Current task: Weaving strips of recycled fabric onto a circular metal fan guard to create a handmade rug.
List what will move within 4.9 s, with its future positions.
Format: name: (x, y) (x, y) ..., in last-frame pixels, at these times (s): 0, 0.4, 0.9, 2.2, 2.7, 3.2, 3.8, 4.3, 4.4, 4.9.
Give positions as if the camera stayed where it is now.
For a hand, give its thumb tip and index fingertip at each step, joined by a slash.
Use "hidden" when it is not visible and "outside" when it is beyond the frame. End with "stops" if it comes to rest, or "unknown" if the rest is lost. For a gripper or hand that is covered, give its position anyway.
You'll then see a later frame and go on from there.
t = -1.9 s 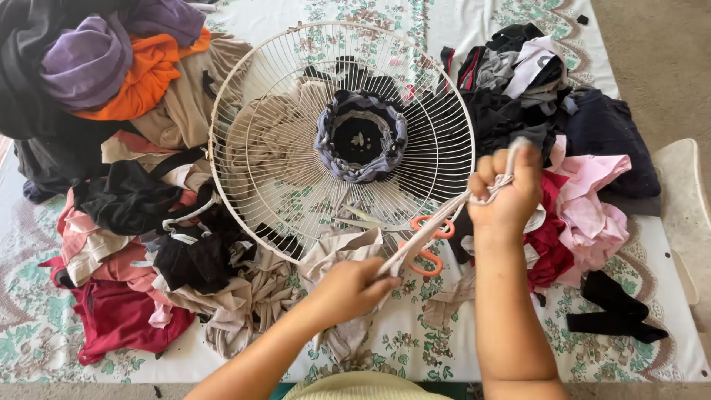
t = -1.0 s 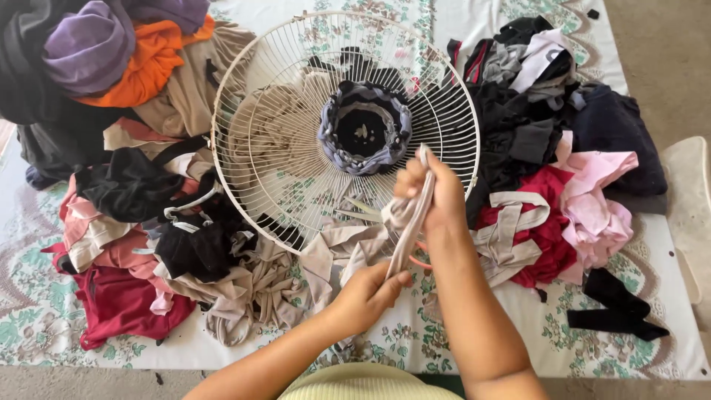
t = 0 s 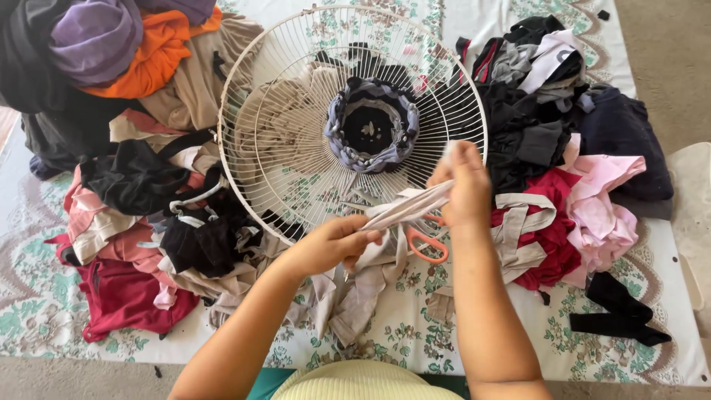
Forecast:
long beige fabric strip: (405, 208) (367, 237) (389, 210) (372, 224) (402, 208) (375, 227) (403, 208) (373, 205) (363, 210) (387, 230)
left hand: (373, 235)/(373, 246) (344, 212)/(344, 250) (371, 211)/(369, 232) (378, 215)/(380, 242) (343, 241)/(344, 257) (368, 213)/(371, 241) (334, 233)/(330, 256) (258, 163)/(248, 186) (271, 157)/(253, 178) (374, 223)/(379, 213)
right hand: (461, 147)/(455, 148) (376, 176)/(374, 176) (425, 142)/(426, 149) (377, 190)/(370, 196) (499, 128)/(493, 128) (369, 188)/(362, 191) (503, 140)/(496, 141) (437, 184)/(435, 182) (409, 195)/(410, 193) (415, 223)/(407, 236)

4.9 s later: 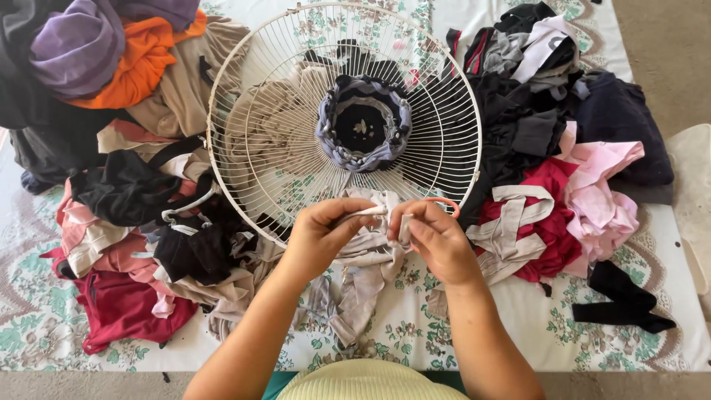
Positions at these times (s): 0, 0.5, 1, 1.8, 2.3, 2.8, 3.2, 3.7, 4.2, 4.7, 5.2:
long beige fabric strip: (380, 228) (397, 228) (393, 227) (385, 242) (383, 242) (386, 246) (386, 238) (388, 240) (385, 238) (378, 241) (374, 241)
left hand: (366, 221)/(372, 210) (401, 233)/(404, 226) (396, 246)/(403, 244) (388, 246)/(386, 232) (382, 252)/(376, 244) (385, 259)/(382, 248) (380, 238)/(383, 234) (390, 241)/(390, 241) (385, 239)/(381, 237) (380, 242)/(376, 238) (374, 244)/(372, 240)
right hand: (408, 220)/(400, 233) (408, 219)/(401, 221) (406, 232)/(403, 232) (391, 242)/(388, 240) (386, 248)/(389, 245) (397, 247)/(395, 247) (402, 229)/(395, 229) (398, 231)/(392, 231) (393, 234)/(389, 235) (387, 239)/(387, 240) (382, 245)/(380, 242)

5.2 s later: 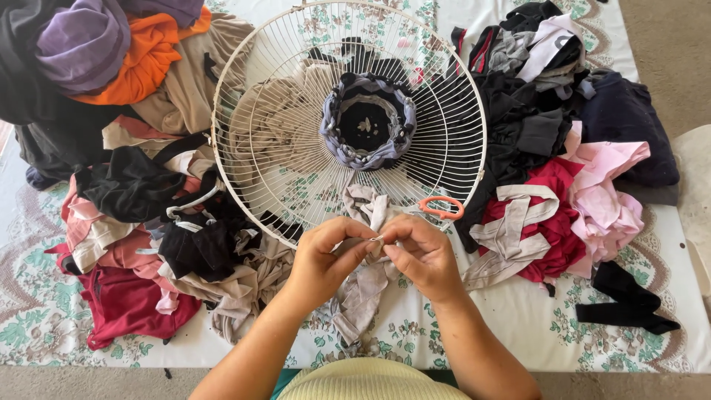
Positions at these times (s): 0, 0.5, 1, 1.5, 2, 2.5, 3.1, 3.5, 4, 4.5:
left hand: (376, 245)/(373, 241) (376, 244)/(379, 240) (376, 248)/(377, 246) (379, 256)/(377, 249) (385, 259)/(383, 249) (375, 264)/(375, 254) (379, 250)/(382, 243) (381, 256)/(388, 248) (387, 260)/(382, 249) (382, 259)/(378, 254)
right hand: (384, 246)/(382, 243) (384, 246)/(386, 245) (379, 251)/(385, 250) stops

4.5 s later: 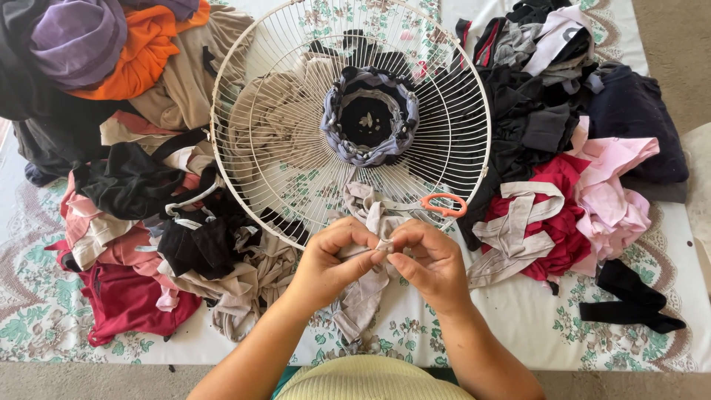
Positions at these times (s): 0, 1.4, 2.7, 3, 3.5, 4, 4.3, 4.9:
left hand: (384, 257)/(380, 252) (384, 255)/(379, 252) (386, 259)/(378, 255) (389, 262)/(383, 253) (379, 247)/(382, 242) (384, 246)/(385, 231) (389, 244)/(393, 243) (382, 242)/(384, 242)
right hand: (387, 255)/(390, 249) (395, 257)/(394, 256) (396, 254)/(395, 254) (400, 257)/(397, 256) (388, 249)/(387, 249) (403, 237)/(401, 235) (397, 241)/(395, 239) (394, 241)/(391, 240)

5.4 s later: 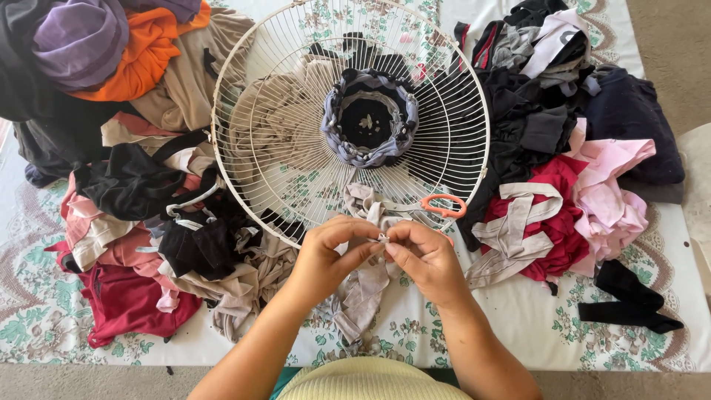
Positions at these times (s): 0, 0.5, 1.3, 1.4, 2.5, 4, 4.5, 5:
long beige fabric strip: (380, 239) (379, 243) (381, 244) (381, 242) (378, 250) (383, 215) (381, 190) (361, 220)
left hand: (379, 245)/(381, 236) (378, 240)/(374, 244) (378, 276)/(379, 272) (376, 273)/(376, 271) (373, 243)/(367, 258) (356, 211)/(351, 219) (308, 182)/(313, 195) (345, 199)/(344, 218)
right hand: (389, 246)/(385, 246) (385, 240)/(385, 242) (384, 275)/(385, 266) (385, 272)/(387, 266) (397, 253)/(390, 259) (418, 187)/(409, 188) (511, 154)/(500, 178) (370, 209)/(376, 219)

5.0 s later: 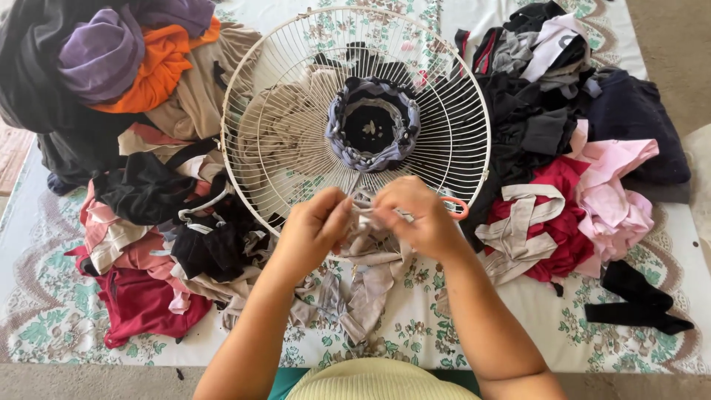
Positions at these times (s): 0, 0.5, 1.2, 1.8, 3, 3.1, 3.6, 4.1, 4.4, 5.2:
long beige fabric strip: (367, 222) (376, 216) (382, 234) (386, 228) (380, 233) (380, 229) (377, 232) (379, 236) (383, 232) (393, 244)
left hand: (351, 202)/(350, 220) (335, 190)/(341, 207) (379, 233)/(373, 239) (383, 231)/(382, 231) (370, 226)/(375, 236) (377, 226)/(374, 232) (377, 234)/(372, 243) (372, 223)/(365, 233) (394, 244)/(375, 238) (374, 240)/(377, 236)
right hand: (375, 211)/(382, 222) (431, 210)/(434, 206) (389, 239)/(388, 248) (393, 238)/(388, 248) (385, 248)/(390, 265) (379, 245)/(388, 260) (371, 256)/(387, 269) (372, 245)/(382, 233) (390, 230)/(395, 239) (424, 230)/(424, 243)

